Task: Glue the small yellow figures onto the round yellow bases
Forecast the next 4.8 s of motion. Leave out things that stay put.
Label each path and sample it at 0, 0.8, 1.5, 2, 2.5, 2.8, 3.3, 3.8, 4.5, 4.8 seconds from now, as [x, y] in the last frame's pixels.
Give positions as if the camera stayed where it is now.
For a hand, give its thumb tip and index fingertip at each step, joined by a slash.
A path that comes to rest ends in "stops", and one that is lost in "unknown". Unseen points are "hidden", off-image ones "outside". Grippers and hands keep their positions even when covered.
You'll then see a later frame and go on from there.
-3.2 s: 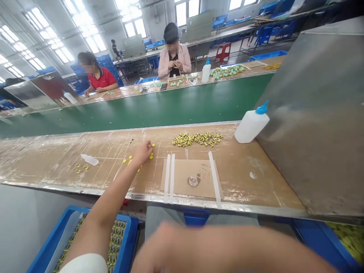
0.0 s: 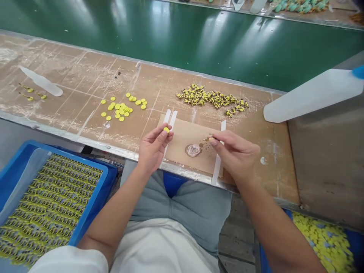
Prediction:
round yellow base: [166, 130] [168, 131] [168, 132] [169, 132] [169, 132] [169, 132] [169, 134] [187, 149] [193, 160] [193, 160]
small yellow and black figure: [208, 140] [196, 145] [193, 145] [199, 143] [195, 144] [195, 144] [206, 140] [207, 148] [200, 160] [201, 160]
left hand: [168, 132]/[166, 125] [169, 133]/[169, 126] [170, 133]/[170, 126] [170, 133]/[170, 126] [169, 133]/[170, 126] [169, 133]/[170, 127] [170, 137]/[169, 128] [186, 151]/[186, 142] [192, 163]/[192, 152] [191, 162]/[192, 152]
right hand: [212, 140]/[214, 135] [200, 147]/[199, 145] [198, 148]/[197, 147] [202, 146]/[203, 143] [200, 146]/[197, 144] [199, 146]/[196, 145] [210, 140]/[213, 132] [211, 149]/[215, 143] [207, 162]/[211, 157] [206, 162]/[210, 157]

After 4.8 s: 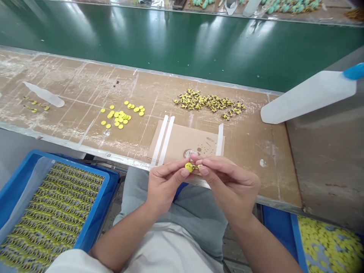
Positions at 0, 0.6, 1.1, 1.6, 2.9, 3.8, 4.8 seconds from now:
round yellow base: [189, 167] [189, 169] [189, 170] [185, 172] [192, 207] [190, 197] [191, 197]
small yellow and black figure: [196, 168] [194, 170] [193, 170] [189, 170] [196, 201] [194, 191] [192, 191]
left hand: [188, 169]/[188, 159] [189, 173]/[188, 162] [189, 174]/[188, 163] [186, 172]/[185, 163] [192, 206]/[188, 198] [196, 207]/[189, 190] [196, 208]/[179, 174]
right hand: [202, 169]/[204, 165] [200, 172]/[203, 170] [198, 172]/[201, 169] [193, 171]/[195, 165] [198, 201]/[200, 194] [192, 192]/[192, 181] [189, 193]/[191, 178]

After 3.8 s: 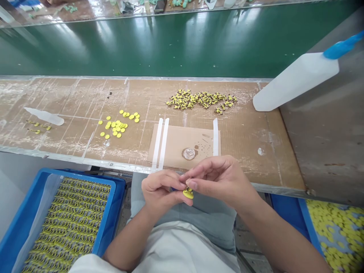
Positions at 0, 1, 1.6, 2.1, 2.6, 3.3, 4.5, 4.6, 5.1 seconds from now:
left hand: [194, 204]/[186, 189] [195, 205]/[173, 176] [192, 199]/[176, 172] [193, 199]/[175, 170] [192, 197]/[176, 174] [194, 199]/[176, 172] [192, 201]/[169, 167] [192, 200]/[167, 165] [192, 197]/[170, 167]

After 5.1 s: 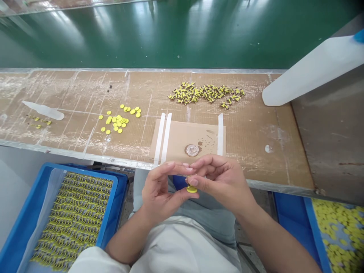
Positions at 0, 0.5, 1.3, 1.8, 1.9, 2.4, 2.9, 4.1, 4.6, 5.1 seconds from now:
round yellow base: [192, 190] [193, 200] [177, 173] [176, 168] [174, 167] [197, 196] [199, 215] [207, 214] [205, 201] [206, 201]
small yellow and black figure: [191, 184] [193, 188] [174, 166] [174, 160] [171, 160] [195, 185] [199, 202] [208, 203] [203, 192] [205, 192]
left hand: [196, 196]/[173, 165] [201, 212]/[171, 162] [177, 172]/[155, 150] [176, 168]/[155, 148] [174, 167]/[152, 148] [204, 207]/[172, 164] [204, 229]/[174, 170] [212, 230]/[185, 170] [205, 209]/[178, 179] unknown
right hand: [188, 184]/[193, 171] [202, 192]/[195, 200] [245, 150]/[245, 143] [238, 161]/[242, 150] [239, 164]/[239, 156] [319, 258]/[246, 222] outside/[212, 248] outside/[224, 255] outside/[237, 254] [227, 248]/[219, 253]

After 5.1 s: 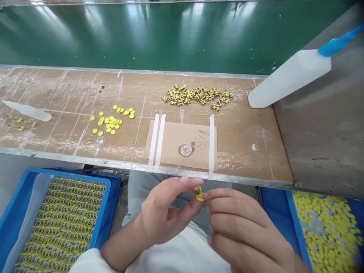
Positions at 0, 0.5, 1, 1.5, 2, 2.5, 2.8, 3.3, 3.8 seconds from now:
round yellow base: [199, 197] [201, 197] [202, 199] [203, 203] [204, 204] [203, 205] [203, 206] [198, 197] [183, 186]
small yellow and black figure: [198, 189] [200, 190] [201, 190] [201, 193] [202, 196] [202, 197] [201, 198] [201, 192] [187, 184]
right hand: [219, 240]/[211, 246] outside/[221, 247] outside/[226, 246] [208, 182]/[203, 182] [200, 199]/[197, 187] [196, 192]/[196, 191] [195, 193]/[197, 192] [200, 185]/[204, 185] [189, 183]/[195, 184]

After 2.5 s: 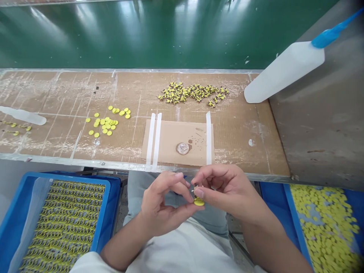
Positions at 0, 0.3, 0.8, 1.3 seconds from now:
round yellow base: [199, 202] [199, 204] [194, 195] [180, 185]
small yellow and black figure: [198, 195] [197, 195] [197, 189] [184, 183]
left hand: [200, 207]/[183, 175] [200, 208]/[184, 174] [195, 200]/[178, 177] [183, 190]/[179, 181]
right hand: [192, 190]/[193, 189] [191, 191]/[193, 190] [195, 183]/[200, 182] [184, 181]/[192, 182]

